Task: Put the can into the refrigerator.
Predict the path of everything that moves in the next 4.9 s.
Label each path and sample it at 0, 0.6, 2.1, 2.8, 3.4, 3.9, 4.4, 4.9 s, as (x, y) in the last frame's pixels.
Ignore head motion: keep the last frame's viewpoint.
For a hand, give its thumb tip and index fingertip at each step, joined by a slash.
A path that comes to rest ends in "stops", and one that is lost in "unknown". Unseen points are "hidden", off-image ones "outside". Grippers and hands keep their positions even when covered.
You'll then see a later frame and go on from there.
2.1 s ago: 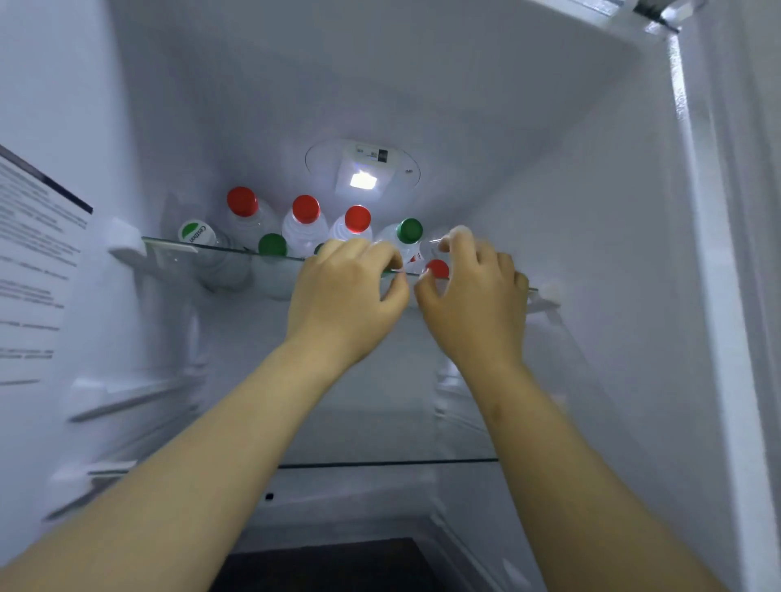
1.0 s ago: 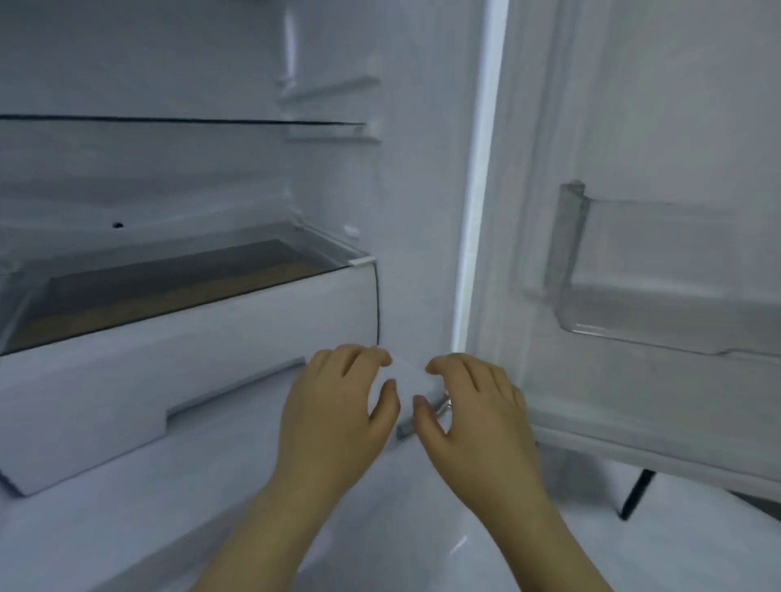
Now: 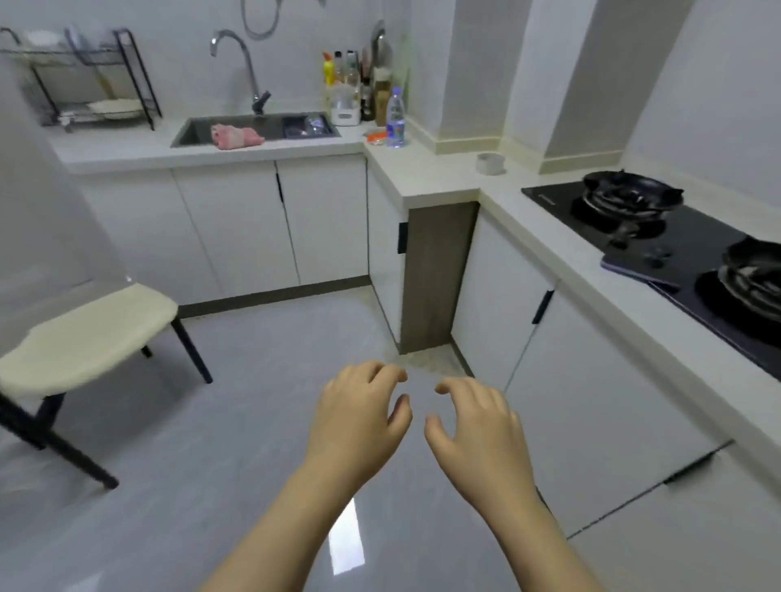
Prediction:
left hand: (410, 379)/(411, 354) (672, 345)/(677, 332) outside outside outside outside outside outside
right hand: (427, 400)/(429, 368) (677, 360)/(689, 345) outside outside outside outside outside outside

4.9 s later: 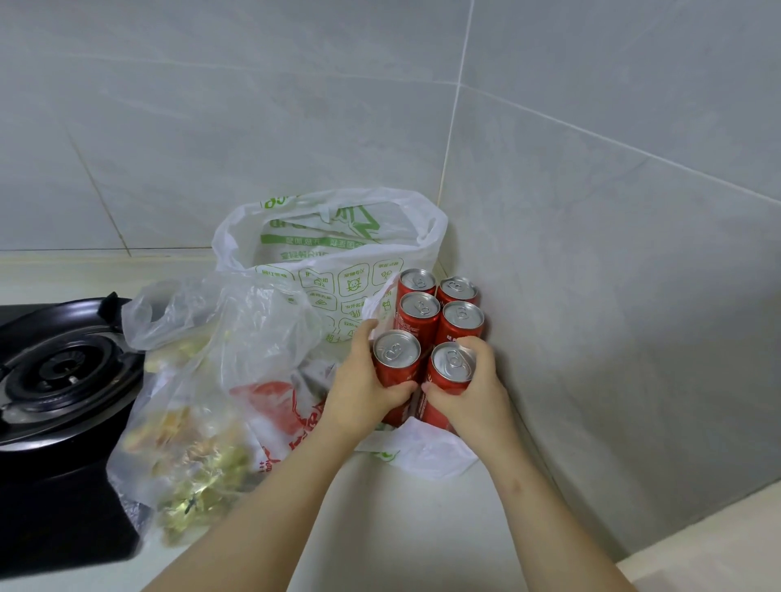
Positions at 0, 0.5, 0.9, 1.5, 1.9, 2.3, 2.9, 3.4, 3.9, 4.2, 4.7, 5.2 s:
red cola can: (397, 372) (376, 399) (73, 579) hidden hidden hidden hidden hidden hidden hidden hidden hidden
red cola can: (447, 381) (449, 386) (378, 385) outside hidden hidden hidden hidden hidden hidden hidden hidden
left hand: (416, 384)/(386, 323) (407, 396)/(375, 351) (302, 439)/(243, 380) unknown
right hand: (427, 389)/(451, 349) (416, 392)/(441, 356) (329, 413)/(366, 355) outside unknown

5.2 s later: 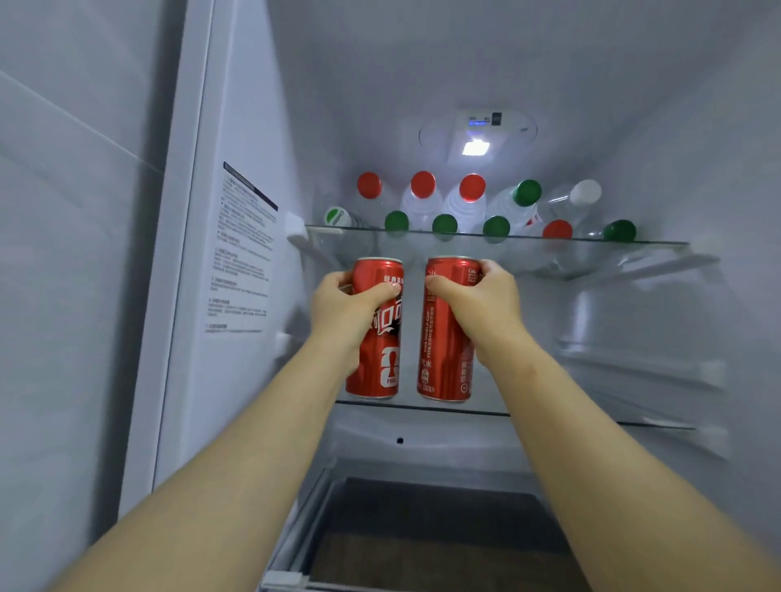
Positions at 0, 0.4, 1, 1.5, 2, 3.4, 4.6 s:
red cola can: (448, 328) (442, 335) (428, 331) (418, 332) (406, 330) stops
left hand: (399, 281)/(366, 271) (400, 299)/(359, 282) (402, 339)/(373, 318) (392, 339)/(376, 321) (373, 335)/(360, 314) (406, 326)/(401, 321) outside
right hand: (419, 274)/(443, 270) (415, 296)/(442, 287) (410, 338)/(423, 325) (399, 339)/(420, 332) (405, 343)/(410, 331) (436, 337)/(437, 328) outside

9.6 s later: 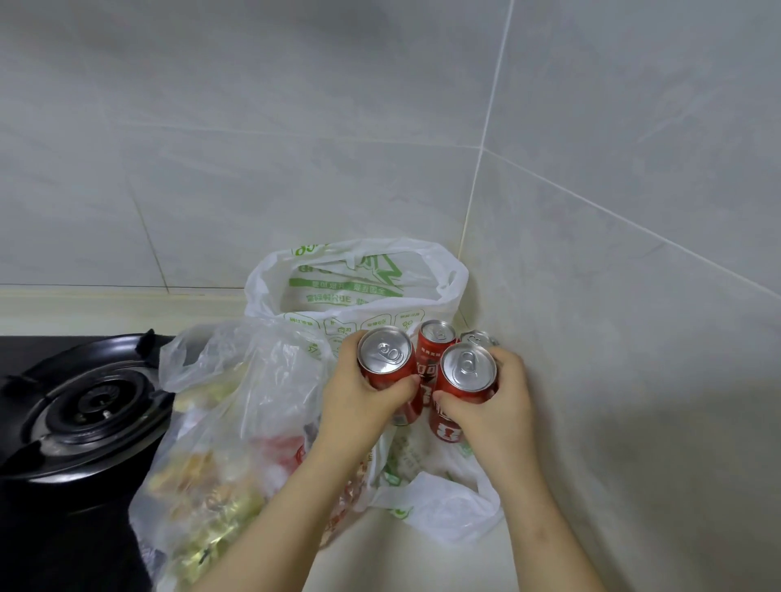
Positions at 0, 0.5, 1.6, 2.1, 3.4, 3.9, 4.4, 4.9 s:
red cola can: (390, 371) (302, 412) outside hidden hidden hidden hidden hidden
red cola can: (461, 388) (378, 424) outside hidden hidden hidden hidden hidden
left hand: (421, 383)/(389, 338) (328, 402)/(286, 350) outside unknown
right hand: (431, 394)/(469, 351) (341, 420)/(377, 349) outside unknown

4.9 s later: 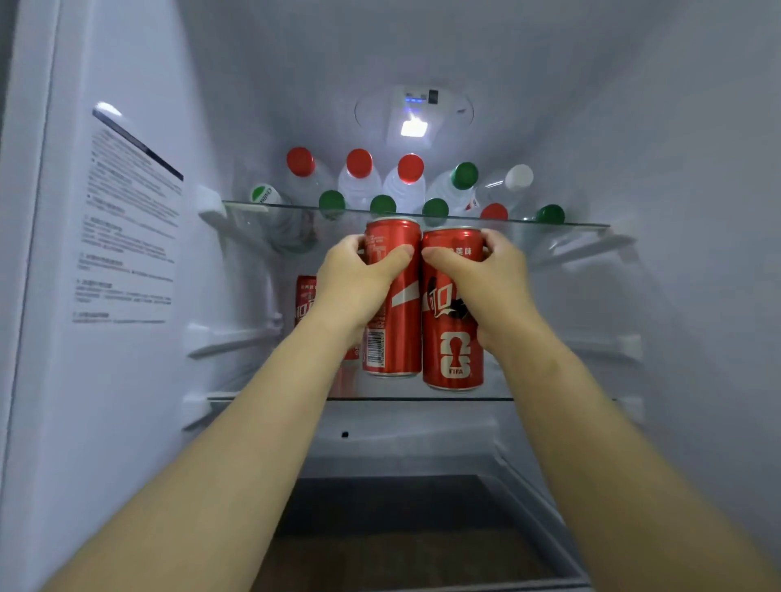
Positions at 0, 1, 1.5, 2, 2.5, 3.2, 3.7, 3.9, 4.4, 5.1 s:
red cola can: (392, 298) (386, 321) (379, 322) stops
red cola can: (453, 309) (434, 322) (416, 322) (410, 322) stops
left hand: (412, 243)/(395, 241) (412, 313)/(381, 291) (398, 317)/(373, 310) (394, 314)/(361, 308) (382, 343)/(379, 334) (385, 354)/(387, 332) (382, 343)/(383, 328) (382, 334)/(378, 332) (397, 312)/(391, 313) (436, 515)/(427, 496)
right hand: (421, 246)/(442, 234) (411, 325)/(424, 313) (397, 326)/(412, 317) (390, 324)/(413, 319) (403, 339)/(409, 331) (397, 363)/(401, 341) (398, 358)/(400, 350) (404, 348)/(407, 348) (417, 326)/(425, 318) (480, 526)/(474, 497)

